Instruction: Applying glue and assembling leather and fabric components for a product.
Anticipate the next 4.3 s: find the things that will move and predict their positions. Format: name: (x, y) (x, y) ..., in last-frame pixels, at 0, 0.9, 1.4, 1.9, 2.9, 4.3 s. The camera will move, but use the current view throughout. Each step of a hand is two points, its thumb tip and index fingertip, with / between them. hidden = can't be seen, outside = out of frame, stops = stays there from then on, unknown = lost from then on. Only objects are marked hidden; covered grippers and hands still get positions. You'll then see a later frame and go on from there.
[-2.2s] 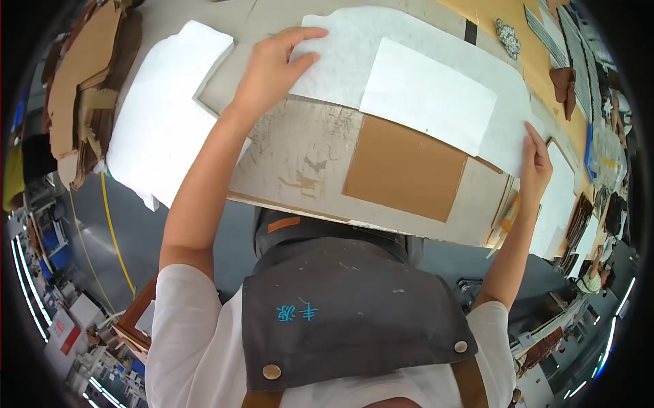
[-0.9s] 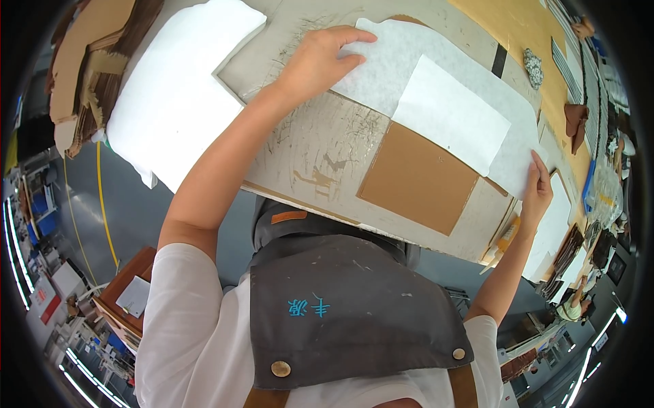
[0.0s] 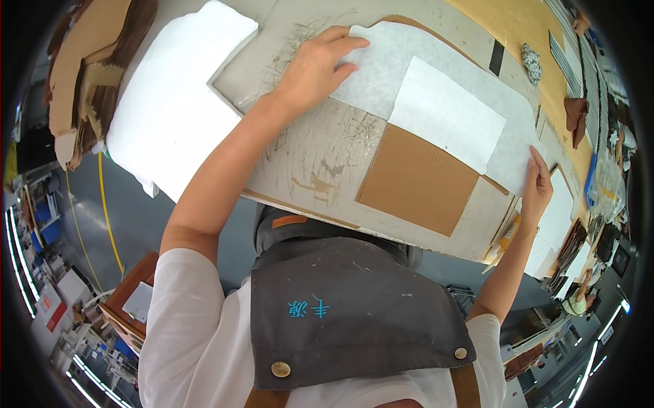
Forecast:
left hand: (354, 65)/(365, 44) (309, 56)/(324, 38) (311, 103)/(341, 96) (311, 103)/(339, 97) (326, 100)/(366, 92) (436, 170)/(459, 166)
right hand: (531, 160)/(530, 148) (529, 160)/(528, 149) (528, 161)/(528, 148) (523, 159)/(521, 149) (514, 160)/(515, 149) (491, 180)/(509, 150)

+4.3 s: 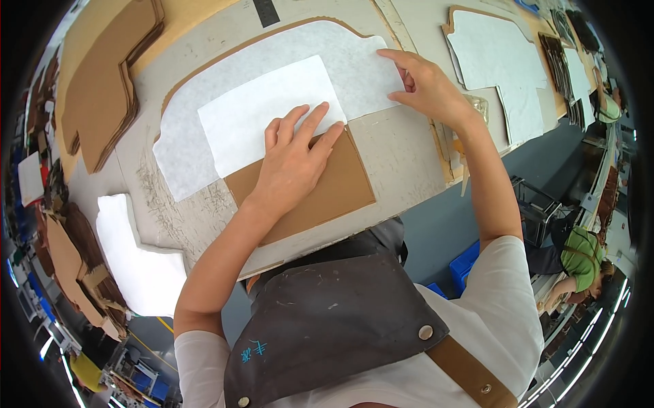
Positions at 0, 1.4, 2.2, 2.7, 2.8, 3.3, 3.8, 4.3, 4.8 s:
white fabric lining: (274, 104) (274, 111) (275, 112) (284, 111) (286, 109) (273, 116) (267, 121) (270, 116) (277, 118)
left hand: (322, 151)/(336, 128) (203, 130)/(200, 108) (210, 116)/(201, 96) (152, 142)/(142, 130) (150, 147)/(142, 138) (189, 115)/(180, 119) (168, 134)/(149, 120) (190, 151)/(182, 133) (194, 119)/(189, 104)
right hand: (394, 97)/(379, 54) (384, 87)/(376, 53) (359, 72)/(359, 39) (341, 66)/(335, 32) (344, 66)/(338, 32) (236, 82)/(220, 61) (226, 88)/(204, 66) (328, 62)/(309, 41) (346, 76)/(340, 40)

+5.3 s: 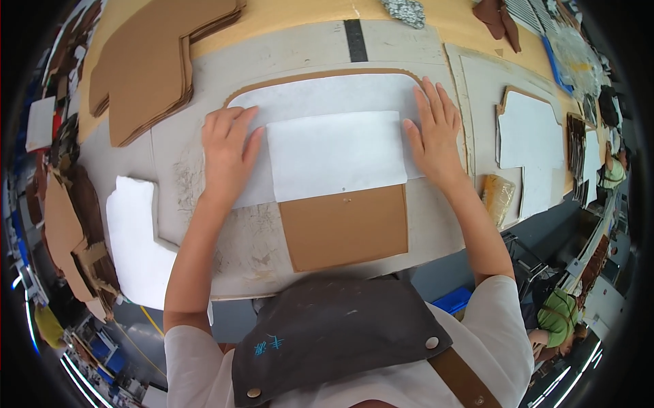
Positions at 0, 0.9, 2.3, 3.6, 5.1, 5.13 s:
white fabric lining: (337, 153) (334, 168) stops
left hand: (255, 130)/(254, 111) (272, 209)/(268, 214) (287, 272)/(289, 266) (304, 145)/(295, 103) (245, 150)/(234, 121) (246, 147)/(236, 118)
right hand: (410, 121)/(421, 87) (412, 168)/(413, 159) (422, 239)/(416, 226) (338, 134)/(337, 94) (420, 125)/(428, 94) (419, 124)/(426, 93)

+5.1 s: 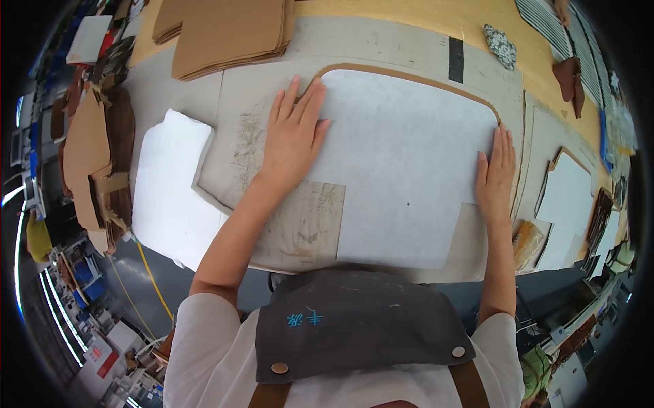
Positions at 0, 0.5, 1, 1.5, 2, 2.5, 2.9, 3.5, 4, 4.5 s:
brown leather panel: (409, 75) (409, 75) (409, 75) (409, 75) (409, 75) (413, 79) (412, 77) (415, 80) (423, 81) (427, 81)
left hand: (323, 120)/(322, 88) (369, 105)/(375, 79) (384, 113)/(395, 89) (315, 120)/(310, 89) (305, 119)/(306, 92) (319, 81)/(313, 61) (315, 70)/(310, 71) (296, 97)/(293, 92) (295, 90)/(289, 91) (298, 100)/(292, 95)
right hand: (483, 154)/(498, 129) (457, 129)/(470, 100) (449, 141)/(459, 113) (488, 154)/(500, 131) (501, 140)/(504, 121) (499, 140)/(503, 125) (502, 144)/(508, 148) (501, 151)/(503, 158) (498, 134)/(496, 145) (497, 152)/(498, 157)

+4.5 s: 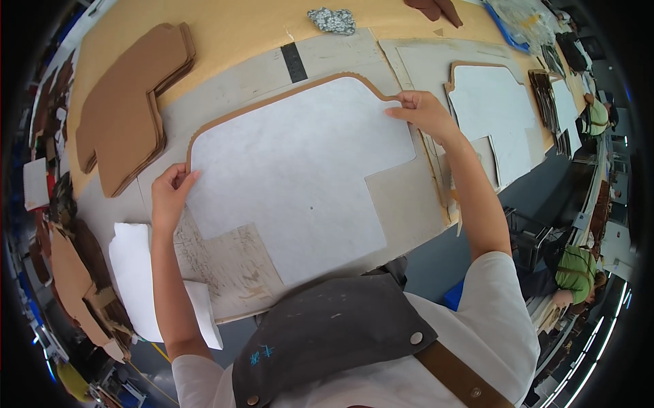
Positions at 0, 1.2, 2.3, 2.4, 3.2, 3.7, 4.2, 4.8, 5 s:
white fabric lining: (302, 173) (487, 112) (498, 111) stops
brown leather panel: (278, 97) (466, 59) (477, 62) stops
brown leather panel: (121, 107) (121, 107) (139, 132) (182, 151) (305, 171) (305, 180) stops
clear glue bottle: (455, 196) (455, 196) (455, 196) (455, 196) (463, 170) (263, 114) (152, 167) (156, 161) (152, 166)
left hand: (197, 173)/(193, 171) (446, 107)/(440, 115) (190, 152)/(183, 156) (252, 186)/(244, 187) (309, 209)/(291, 171) (254, 207)/(228, 188) (264, 208)/(236, 189) unknown
right hand: (384, 110)/(390, 113) (534, 102)/(534, 111) (446, 142)/(433, 147) (395, 145)/(377, 151) (465, 158)/(484, 141) (320, 81)/(303, 62) (182, 153)/(185, 125) (183, 157)/(184, 111) (177, 158)/(179, 110)

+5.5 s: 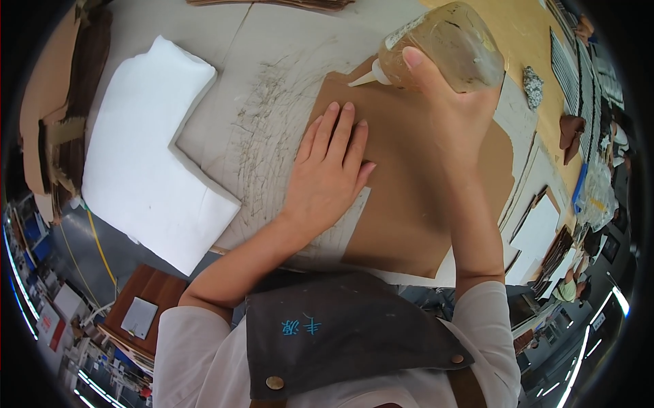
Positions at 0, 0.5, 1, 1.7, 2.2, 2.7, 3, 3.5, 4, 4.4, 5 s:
clear glue bottle: (439, 49) (464, 43) (476, 39) (515, 62) (535, 77) (558, 122) (565, 148) (570, 175) (569, 191) (567, 208) (568, 229)
right hand: (408, 49)/(440, 33) (431, 46)/(460, 36) (440, 46)/(479, 36) (466, 56)/(502, 52) (473, 61)/(502, 56) (506, 96)/(534, 96) (520, 116)/(542, 117) (537, 143)/(552, 147) (542, 160)/(555, 163) (541, 177)/(550, 177) (546, 197)/(547, 195)

